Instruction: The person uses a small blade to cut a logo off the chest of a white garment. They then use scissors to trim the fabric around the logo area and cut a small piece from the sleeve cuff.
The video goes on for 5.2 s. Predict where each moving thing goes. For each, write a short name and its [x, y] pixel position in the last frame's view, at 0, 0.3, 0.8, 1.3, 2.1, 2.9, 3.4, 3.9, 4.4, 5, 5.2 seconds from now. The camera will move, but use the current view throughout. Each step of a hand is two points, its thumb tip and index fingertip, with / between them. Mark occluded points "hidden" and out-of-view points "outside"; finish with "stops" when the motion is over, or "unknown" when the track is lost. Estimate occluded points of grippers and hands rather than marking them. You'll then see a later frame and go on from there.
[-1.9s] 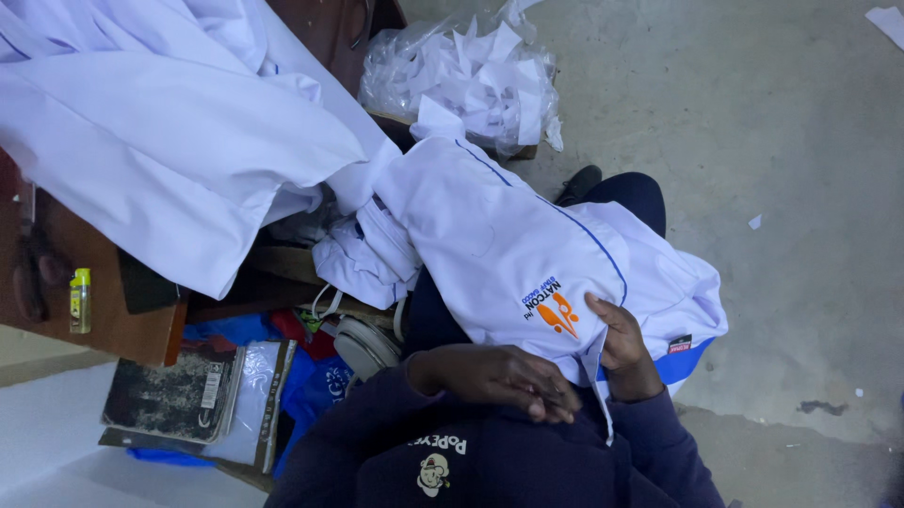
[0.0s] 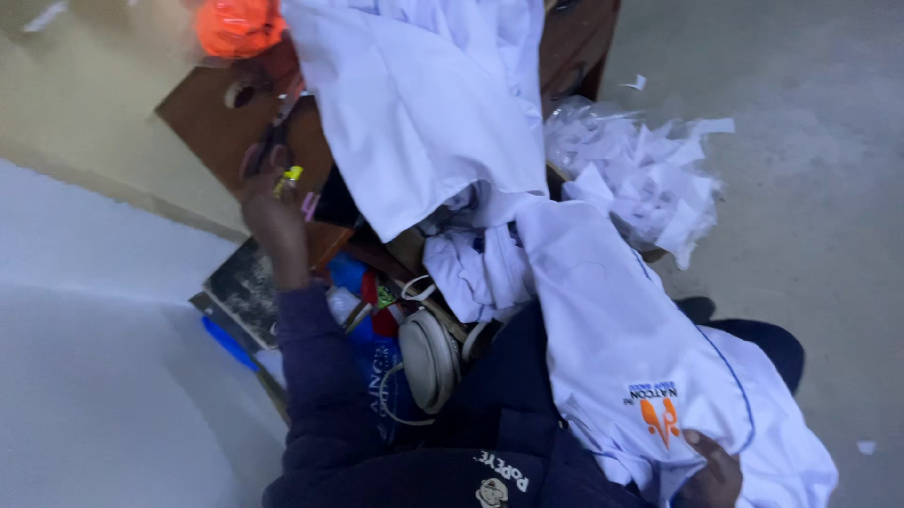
white shirt with blue trim and orange logo: hidden [643, 360] [651, 358] [653, 354] [653, 352] [652, 354] [651, 352] [653, 355] [659, 350] stops
yellow lighter: [287, 179] [274, 172] [665, 396] [643, 385] [654, 381] [661, 387] hidden hidden hidden hidden hidden
left hand: [289, 170]/[278, 147] [283, 191]/[277, 162] [651, 397]/[637, 416] [641, 365]/[632, 399] [657, 365]/[643, 402] [660, 368]/[644, 397] [666, 372]/[642, 398] [667, 381]/[636, 401] [672, 394]/[636, 412] [678, 413]/[637, 426] [667, 390]/[631, 406]

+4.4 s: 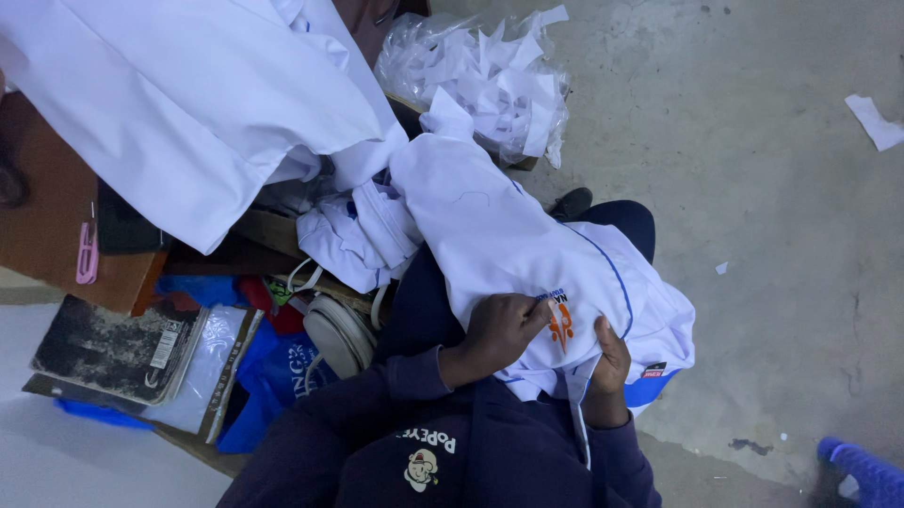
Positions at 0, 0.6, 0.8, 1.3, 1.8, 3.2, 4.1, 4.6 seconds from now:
white shirt with blue trim and orange logo: [537, 261] [536, 261] [536, 259] [541, 261] [540, 257] [527, 266] [554, 273] [542, 279]
left hand: [551, 302]/[527, 327] [559, 316]/[531, 340] [546, 299]/[522, 324] [535, 283]/[513, 309] [545, 277]/[522, 305] [126, 239]/[76, 220] [548, 371]/[560, 335] [496, 367]/[502, 345]
right hand: [610, 319]/[576, 305] [612, 318]/[580, 294] [610, 316]/[577, 290] [610, 316]/[576, 291] [606, 315]/[569, 292] [547, 309]/[539, 295] [539, 363]/[534, 351] [695, 334]/[663, 341]

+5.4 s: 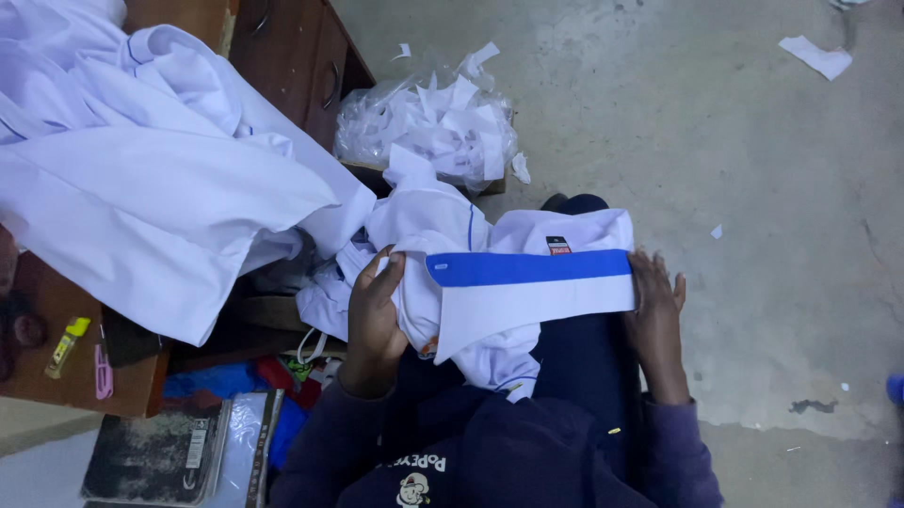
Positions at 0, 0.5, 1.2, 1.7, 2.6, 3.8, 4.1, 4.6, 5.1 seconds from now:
white shirt with blue trim and orange logo: [480, 275] [514, 234] [493, 272] [499, 282] [509, 302] [488, 277] [496, 277] [482, 269] [489, 259]
left hand: [400, 250]/[412, 251] [379, 400]/[404, 384] [550, 353]/[551, 351] [574, 385]/[574, 386] [532, 269]/[543, 271] [550, 361]/[565, 359] [544, 393]/[551, 382] [534, 393]/[552, 384] [580, 294]/[590, 291]
right hand: [615, 298]/[632, 255] [798, 77]/[764, 36] [583, 405]/[566, 398] [585, 412]/[582, 372] [601, 434]/[556, 422] [592, 375]/[596, 347] [616, 366]/[617, 402] [614, 253]/[559, 290] [649, 287]/[597, 300]

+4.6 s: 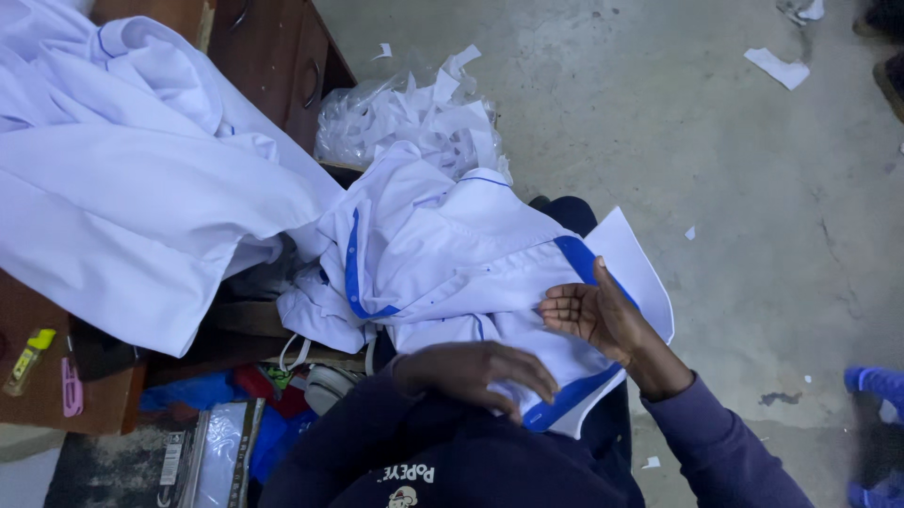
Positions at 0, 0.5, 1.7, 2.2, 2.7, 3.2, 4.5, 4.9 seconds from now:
left hand: [529, 399]/[546, 390] [569, 298]/[578, 296] [554, 378]/[549, 369] [554, 369]/[557, 364] [557, 364]/[555, 357] [554, 349]/[550, 343] [547, 340]/[549, 330] [551, 342]/[549, 330]
right hand: [602, 258]/[547, 294] [635, 291]/[584, 304] [560, 367]/[587, 332] [566, 366]/[580, 344] [557, 361]/[563, 340] [571, 370]/[585, 325] [556, 337]/[560, 338] [555, 339]/[565, 322]

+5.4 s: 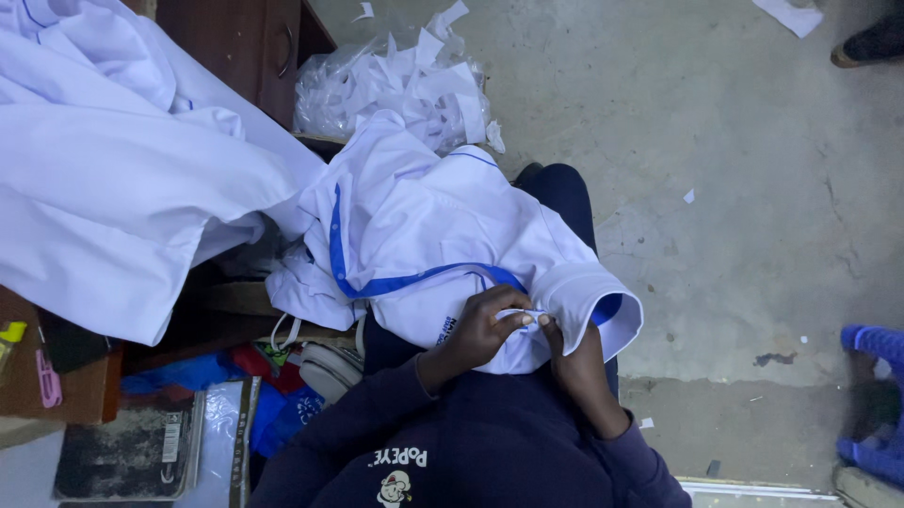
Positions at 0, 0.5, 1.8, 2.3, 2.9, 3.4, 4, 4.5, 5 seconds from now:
left hand: [532, 313]/[532, 306] [536, 316]/[539, 308] [550, 321]/[544, 310] [549, 325]/[543, 319] [540, 319]/[539, 308] stops
right hand: [540, 314]/[565, 291] [537, 311]/[564, 285] [545, 331]/[556, 332] [547, 333]/[550, 309] [544, 327]/[545, 303] [539, 332]/[544, 308] [546, 310]/[559, 289] [546, 312]/[575, 285] [549, 326]/[554, 301]

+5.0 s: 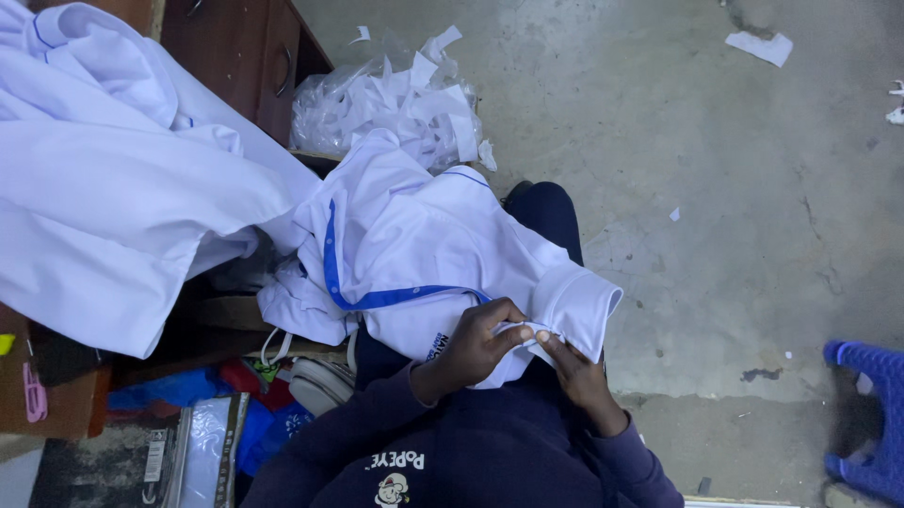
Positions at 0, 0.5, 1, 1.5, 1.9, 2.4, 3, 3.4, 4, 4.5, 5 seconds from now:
white shirt with blue trim and orange logo: [445, 257] [443, 260] [446, 255] [447, 255] [444, 257] [445, 252] [445, 255] [444, 258] [450, 258] [445, 257] [472, 259]
left hand: [532, 327]/[525, 330] [535, 327]/[530, 318] [529, 311]/[530, 309] [539, 326]/[535, 323] [535, 322]/[526, 323] [532, 325]/[528, 319] [537, 328]/[529, 330] [544, 329]/[540, 325] [534, 335]/[538, 328] [531, 328]/[531, 319] [509, 318]/[523, 302]
right hand: [541, 341]/[546, 317] [537, 336]/[536, 299] [540, 315]/[536, 297] [548, 321]/[531, 305] [526, 315]/[546, 302] [534, 316]/[553, 299] [521, 315]/[555, 293] [546, 330]/[548, 304] [531, 321]/[562, 301] [520, 323]/[547, 296] [559, 313]/[580, 288]

